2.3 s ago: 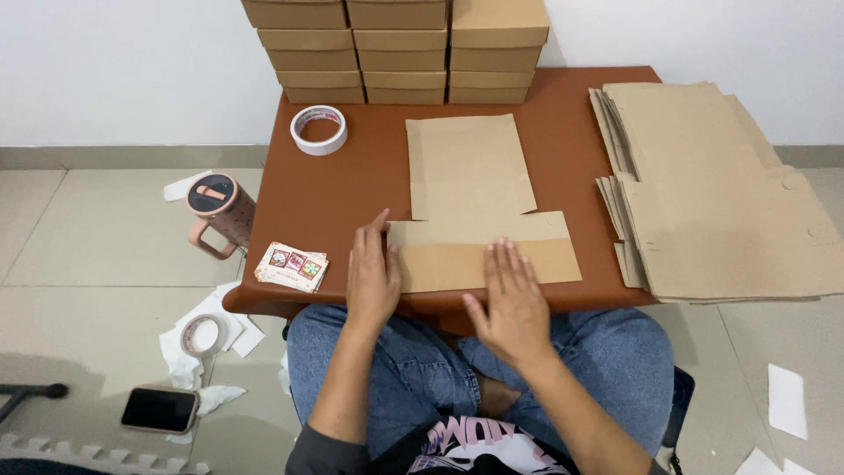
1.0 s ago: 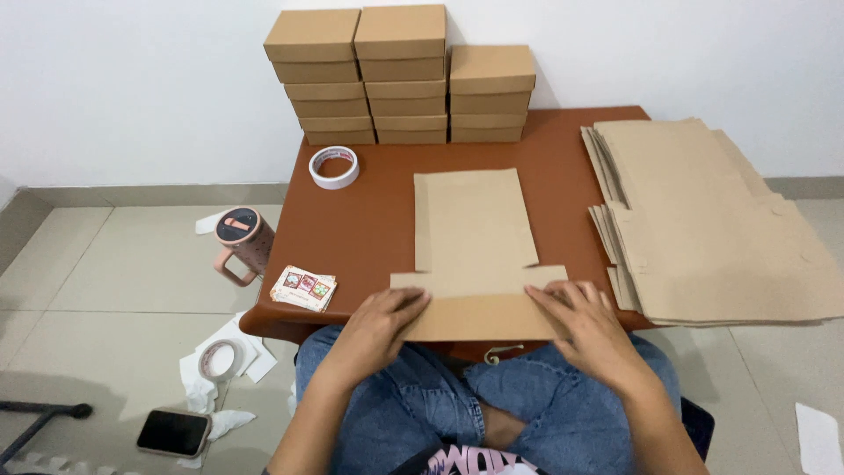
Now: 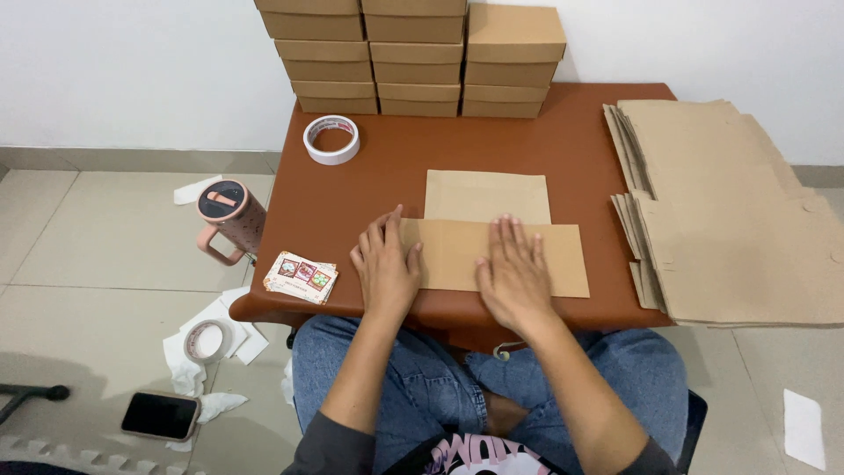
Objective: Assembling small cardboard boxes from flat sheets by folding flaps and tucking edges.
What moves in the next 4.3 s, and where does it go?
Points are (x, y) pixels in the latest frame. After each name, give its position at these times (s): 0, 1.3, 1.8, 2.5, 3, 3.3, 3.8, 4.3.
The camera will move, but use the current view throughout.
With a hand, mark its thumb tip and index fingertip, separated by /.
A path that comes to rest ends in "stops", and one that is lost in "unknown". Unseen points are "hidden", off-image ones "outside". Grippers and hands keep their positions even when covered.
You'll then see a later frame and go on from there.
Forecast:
flat brown cardboard box blank: (485, 237) (512, 248) (494, 265) (484, 248) (492, 239) (483, 243) stops
left hand: (416, 248)/(399, 210) (425, 251)/(434, 241) (432, 282)/(423, 276) (433, 259)/(418, 213) (425, 255)/(432, 245) (422, 251)/(428, 246) (427, 246)/(449, 173) (433, 244)/(448, 198)
right hand: (483, 263)/(494, 227) (565, 244)/(550, 223) (558, 273)/(563, 283) (539, 257)/(546, 228) (432, 294)/(435, 249) (478, 266)/(477, 240) (525, 253)/(519, 191) (526, 253)/(515, 193)

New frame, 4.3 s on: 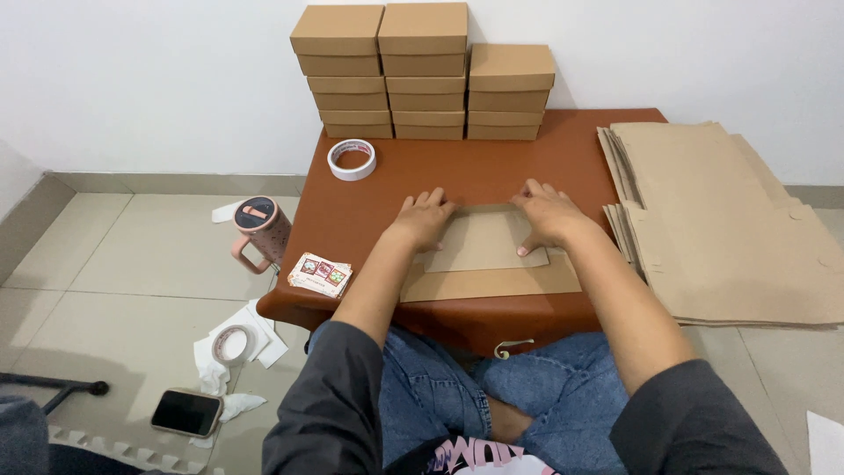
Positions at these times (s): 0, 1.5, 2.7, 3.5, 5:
flat brown cardboard box blank: (485, 253) (486, 263) (458, 224) (438, 243) (446, 236)
left hand: (439, 250)/(454, 209) (444, 236)/(441, 223) (375, 194)/(370, 197) (461, 288)/(465, 264) (455, 269)/(456, 233)
right hand: (524, 258)/(514, 204) (537, 250)/(546, 225) (432, 340)/(421, 273) (542, 296)/(542, 284) (500, 289)/(499, 274)

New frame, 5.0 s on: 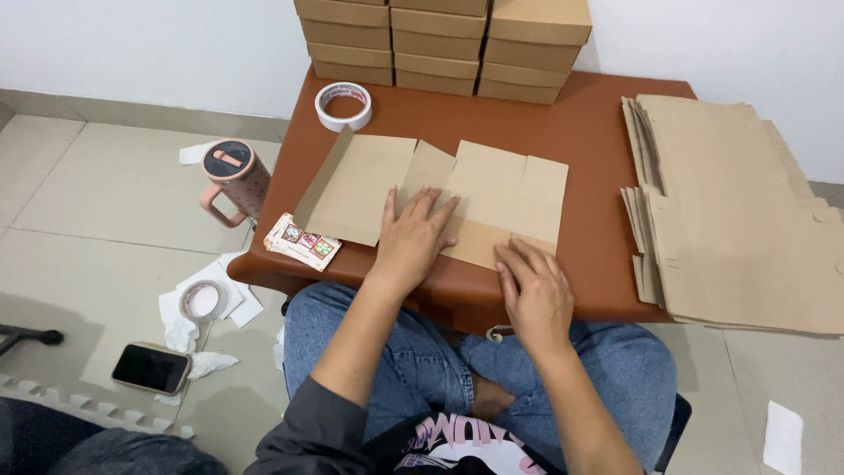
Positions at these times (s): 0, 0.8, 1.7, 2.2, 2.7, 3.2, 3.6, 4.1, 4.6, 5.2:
flat brown cardboard box blank: (446, 203) (445, 204) (466, 200) (461, 209) (455, 205) (450, 202) stops
left hand: (452, 240)/(457, 200) (454, 234)/(451, 200) (522, 272)/(493, 223) (492, 293)/(476, 233) (500, 277)/(484, 227) (503, 278)/(474, 204) (499, 280)/(482, 224) (499, 279)/(479, 227) (500, 278)/(481, 225) (495, 265)/(478, 218)
right hand: (500, 267)/(500, 250) (526, 262)/(538, 219) (539, 274)/(567, 236) (541, 304)/(539, 269) (537, 279)/(523, 257) (511, 260)/(504, 226) (497, 259)/(493, 223) (481, 228)/(486, 185) (465, 204)/(467, 179) (491, 220)/(490, 181)

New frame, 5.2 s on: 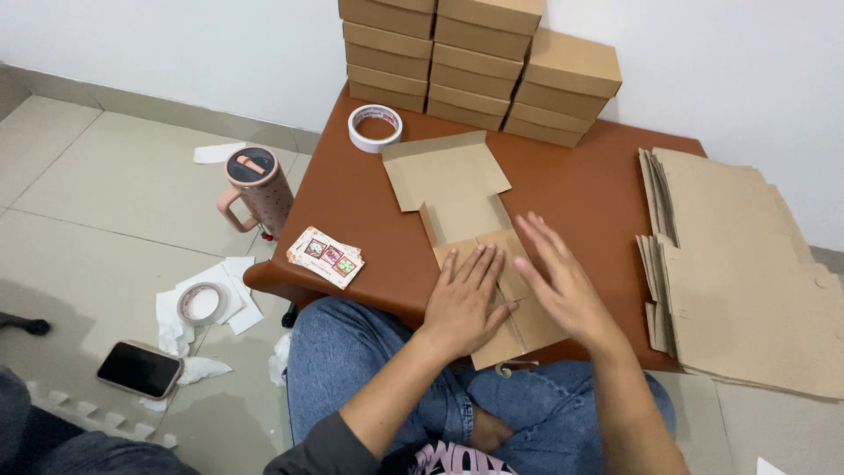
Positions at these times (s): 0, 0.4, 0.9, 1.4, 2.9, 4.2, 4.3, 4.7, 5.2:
flat brown cardboard box blank: (471, 240) (472, 243) (510, 232) (497, 239) (510, 237) (474, 266) stops
left hand: (516, 304)/(501, 256) (411, 282)/(436, 243) (407, 249)/(434, 222) (436, 241)/(436, 234) (427, 208)/(409, 163) (482, 254)/(448, 209) (481, 253)/(449, 208) (479, 250)/(449, 206) (481, 252)/(453, 213)
right hand: (519, 261)/(519, 222) (505, 365)/(490, 336) (621, 326)/(598, 296) (477, 290)/(462, 259) (604, 304)/(615, 276) (470, 190)/(468, 170) (463, 188)/(461, 166) (442, 170)/(443, 147) (551, 181)/(535, 160)

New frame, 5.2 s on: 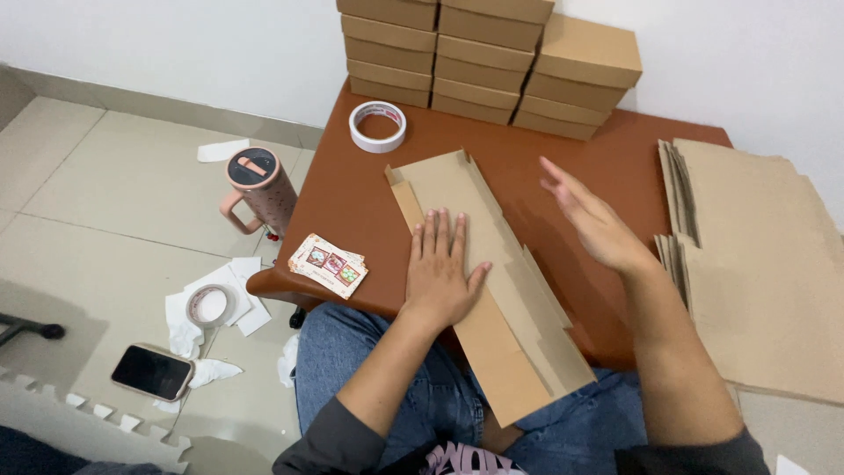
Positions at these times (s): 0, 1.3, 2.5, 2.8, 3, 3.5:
flat brown cardboard box blank: (489, 277) (488, 254) (482, 247) stops
left hand: (490, 262)/(460, 219) (531, 305)/(544, 258) (559, 317)/(551, 335) stops
right hand: (566, 189)/(548, 164) (603, 336)/(618, 324) (586, 311)/(586, 316) (583, 312)/(581, 317) stops

